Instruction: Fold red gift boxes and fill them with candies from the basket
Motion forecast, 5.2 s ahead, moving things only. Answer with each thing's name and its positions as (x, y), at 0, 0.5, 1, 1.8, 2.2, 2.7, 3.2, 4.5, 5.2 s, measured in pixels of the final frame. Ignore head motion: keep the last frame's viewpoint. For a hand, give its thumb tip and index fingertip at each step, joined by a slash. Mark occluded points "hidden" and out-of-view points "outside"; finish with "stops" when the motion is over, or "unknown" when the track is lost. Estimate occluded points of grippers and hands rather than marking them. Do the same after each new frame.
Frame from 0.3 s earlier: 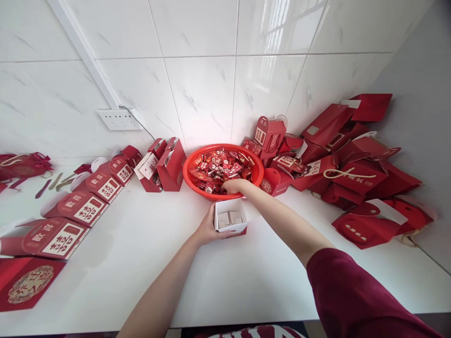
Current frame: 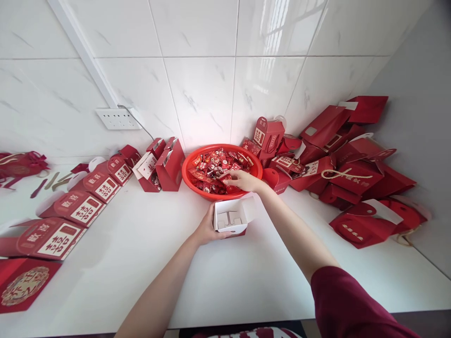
red candy packet with gold character: (228, 180) (239, 176) (240, 173) (236, 178) (235, 177) (236, 176) (244, 171) stops
right hand: (224, 182)/(220, 181) (238, 176)/(233, 172) (236, 182)/(234, 170) (233, 187)/(230, 178) (234, 187)/(230, 179) (234, 185)/(231, 176) (240, 175)/(240, 168) stops

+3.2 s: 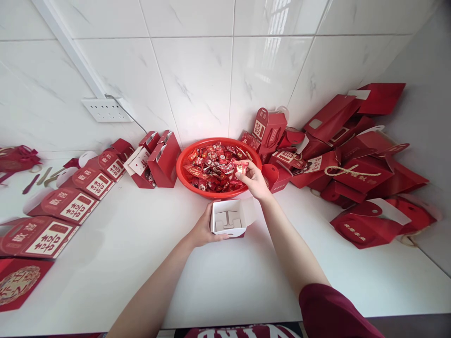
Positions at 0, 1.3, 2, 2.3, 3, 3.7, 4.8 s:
red candy packet with gold character: (241, 168) (242, 168) (242, 169) (241, 169) (239, 169) (236, 172) (231, 222)
right hand: (236, 173)/(237, 165) (238, 173)/(238, 163) (236, 174)/(237, 166) (235, 175)/(237, 166) (234, 178)/(235, 168) (233, 179)/(233, 170) (233, 211)/(225, 213)

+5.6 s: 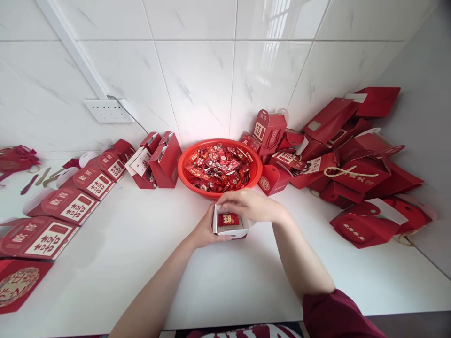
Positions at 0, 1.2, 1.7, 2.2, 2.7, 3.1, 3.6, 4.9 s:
red gift box with white interior: (230, 222) (232, 220) (245, 227) stops
red candy packet with white round label: hidden (249, 171) (256, 193) (241, 197) (239, 199) (234, 201) (226, 192) (231, 207)
left hand: (232, 240)/(226, 204) (233, 240)/(226, 200) (226, 215)/(224, 195) (255, 202)/(252, 205) (259, 203)/(261, 203) (251, 202)/(247, 204) (238, 194)/(237, 197) (240, 209)/(244, 190)
right hand: (225, 206)/(217, 211) (246, 181)/(254, 151) (276, 203)/(275, 156) (266, 201)/(255, 176) (260, 186)/(255, 169) (256, 184)/(247, 175) (246, 201)/(246, 178) (254, 212)/(246, 191)

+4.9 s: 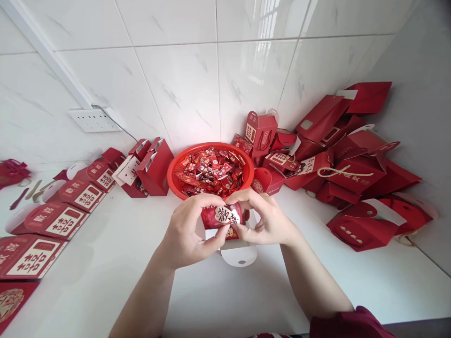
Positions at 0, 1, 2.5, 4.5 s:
red candy packet with white round label: (222, 216) (235, 242) stops
left hand: (223, 225)/(223, 206) (209, 202)/(206, 194) (199, 164)/(196, 163) unknown
right hand: (238, 226)/(228, 206) (241, 214)/(233, 204) (231, 200)/(224, 195) (232, 201)/(225, 196)

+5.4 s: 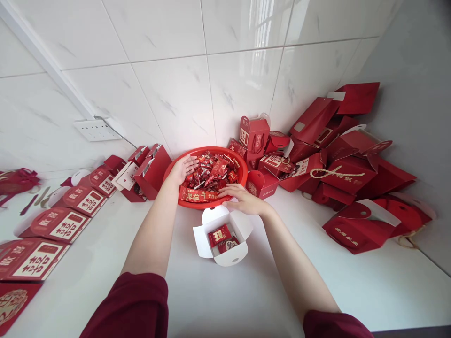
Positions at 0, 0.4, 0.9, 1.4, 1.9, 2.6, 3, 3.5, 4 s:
left hand: (191, 156)/(198, 159) (192, 167)/(191, 168) (193, 166)/(192, 166) (194, 164)/(194, 162) (203, 167)/(204, 164) (212, 185)/(212, 176) (210, 181)/(209, 175) (200, 165)/(201, 166) (201, 177)/(200, 178)

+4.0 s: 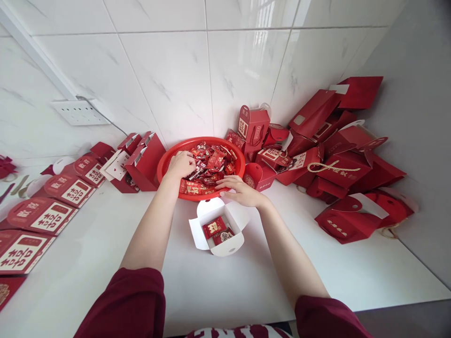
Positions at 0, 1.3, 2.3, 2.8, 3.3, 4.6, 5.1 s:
red gift box with white interior: (219, 228) (219, 228) (219, 228) (213, 229) (218, 235) (215, 238) (191, 234)
red candy packet with gold lettering: hidden (210, 184) (219, 243) hidden hidden hidden hidden
left hand: (197, 168)/(196, 169) (210, 190)/(211, 190) (189, 221)/(190, 207) (206, 231)/(199, 207) (209, 237)/(211, 223) (225, 252)/(217, 222) (202, 245)/(190, 221)
right hand: (220, 194)/(214, 190) (221, 190)/(215, 189) (236, 188)/(230, 184) (236, 275)/(221, 220) (231, 241)/(223, 221) (225, 242)/(215, 228) (223, 245)/(214, 228)

